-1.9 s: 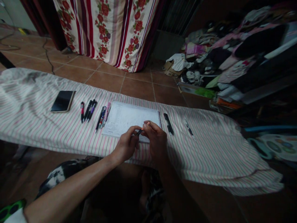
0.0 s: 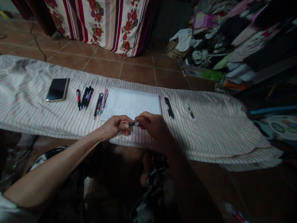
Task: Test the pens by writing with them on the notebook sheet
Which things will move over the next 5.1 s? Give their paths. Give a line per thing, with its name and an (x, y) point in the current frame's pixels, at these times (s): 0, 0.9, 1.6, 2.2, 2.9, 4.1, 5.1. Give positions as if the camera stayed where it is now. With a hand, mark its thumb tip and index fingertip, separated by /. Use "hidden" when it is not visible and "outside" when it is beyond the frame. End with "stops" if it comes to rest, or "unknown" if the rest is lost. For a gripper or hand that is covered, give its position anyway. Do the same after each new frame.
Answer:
black pen with orange end: (130, 125) (130, 119) (129, 126) (131, 122) (130, 121) (132, 123) (116, 103)
left hand: (131, 126)/(133, 125) (132, 121)/(136, 118) (134, 127)/(138, 124) (133, 125)/(137, 119) (131, 123)/(136, 122) (132, 124)/(135, 121) (117, 102)/(119, 96)
right hand: (137, 118)/(138, 124) (140, 115)/(136, 111) (137, 117)/(135, 116) (138, 117)/(139, 121) (138, 118)/(135, 118) (136, 119)/(137, 122) (133, 116)/(129, 116)

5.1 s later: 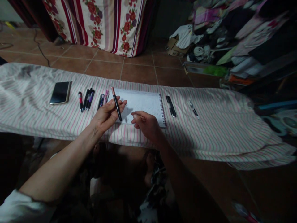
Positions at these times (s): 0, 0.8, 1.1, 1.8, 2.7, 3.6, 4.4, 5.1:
black pen with orange end: (116, 104) (119, 106) (120, 107) (120, 109) (117, 106) (118, 106) (129, 120) (125, 119)
left hand: (117, 103)/(119, 96) (118, 104)/(120, 102) (119, 106)/(121, 102) (118, 106)/(120, 103) (118, 102)/(118, 100) (119, 103)/(120, 99) (133, 123)/(133, 122) (130, 120)/(129, 124)
right hand: (134, 116)/(130, 116) (125, 122)/(124, 121) (126, 123)/(122, 123) (126, 122)/(121, 120) (124, 122)/(120, 121) (127, 123)/(122, 123) (136, 115)/(132, 114) (129, 114)/(128, 115)

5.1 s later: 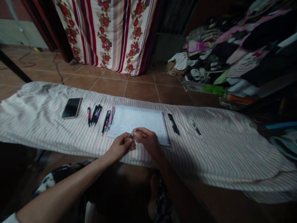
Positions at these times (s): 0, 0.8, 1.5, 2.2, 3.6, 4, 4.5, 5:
black pen with orange end: (131, 137) (117, 135) (110, 133) (113, 128) (132, 133) (132, 135) (132, 138) (128, 135)
pink pen: (112, 116) (112, 116) (112, 116) (122, 114) (140, 127) (142, 128) (138, 129) (139, 129)
left hand: (136, 138)/(134, 141) (118, 137)/(119, 139) (110, 136)/(114, 136) (116, 131)/(117, 130) (131, 135)/(135, 126) (136, 135)/(137, 135) (129, 138)/(133, 131) (136, 135)/(136, 141)
right hand: (135, 132)/(133, 132) (121, 122)/(122, 124) (108, 121)/(112, 120) (127, 120)/(127, 119) (148, 122)/(146, 123) (147, 123)/(145, 123) (146, 121)/(145, 124) (146, 121)/(144, 121)

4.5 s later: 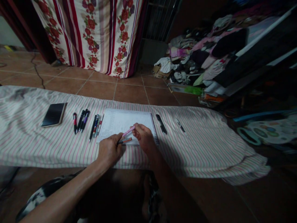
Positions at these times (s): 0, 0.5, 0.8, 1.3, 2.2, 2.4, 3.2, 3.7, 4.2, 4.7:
left hand: (118, 142)/(123, 135) (126, 138)/(125, 145) (124, 140)/(126, 141) (123, 141)/(125, 143) (123, 141)/(125, 144) (123, 141)/(125, 144) (123, 141)/(124, 143) stops

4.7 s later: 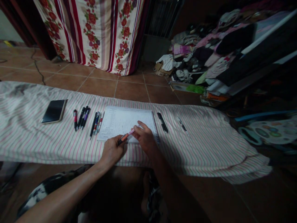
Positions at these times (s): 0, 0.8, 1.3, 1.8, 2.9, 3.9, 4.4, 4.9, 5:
black pen with orange end: (121, 141) (120, 140) (120, 139) (120, 139) (121, 138) (119, 136) (119, 130) (123, 129) (123, 127)
pink pen: (130, 132) (130, 132) (130, 131) (130, 131) (130, 131) (126, 132) (124, 130) (130, 129) (130, 127)
thin pen ink refill: hidden hidden hidden hidden hidden (136, 128) (130, 132) (131, 131) (131, 129)
left hand: (124, 141)/(126, 143) (125, 140)/(125, 143) (125, 139)/(126, 142) (125, 139)/(125, 143) (125, 139)/(126, 140) (123, 137)/(122, 137) (122, 132)/(121, 132) (127, 132)/(127, 133) (126, 131)/(126, 133)
right hand: (135, 125)/(138, 121) (136, 125)/(139, 120) (133, 127)/(138, 121) (134, 127)/(138, 122) (134, 125)/(134, 126) (147, 121)/(149, 120) (140, 124)/(141, 123) stops

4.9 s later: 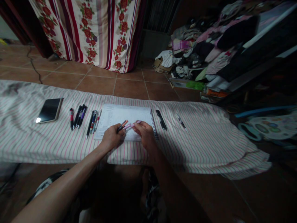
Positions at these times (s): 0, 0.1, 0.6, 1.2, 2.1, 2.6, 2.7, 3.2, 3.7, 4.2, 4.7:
black pen with orange end: (121, 128) (120, 125) (119, 122) (120, 122) (116, 124) (111, 124) (112, 125) (114, 125) (114, 122) (116, 118) (110, 118)
pink pen: (127, 127) (127, 125) (124, 122) (126, 122) (122, 126) (117, 125) (118, 126) (120, 128) (120, 122) (121, 118) (117, 118)
thin pen ink refill: (129, 129) (129, 127) (129, 123) (131, 122) (128, 126) (122, 125) (123, 126) (126, 128) (131, 123) (139, 121) (138, 120)
left hand: (124, 130)/(124, 132) (124, 129)/(124, 131) (122, 126)/(121, 128) (124, 125)/(123, 128) (120, 129)/(119, 131) (114, 128)/(113, 130) unknown
right hand: (134, 123)/(136, 122) (135, 122)/(137, 121) (145, 118)/(149, 116) (143, 123)/(143, 116) (138, 124)/(134, 123) (136, 123)/(134, 120) (136, 123)/(134, 119) (132, 127)/(128, 123) (140, 124)/(136, 123) (145, 124)/(142, 122) (144, 125)/(140, 123)

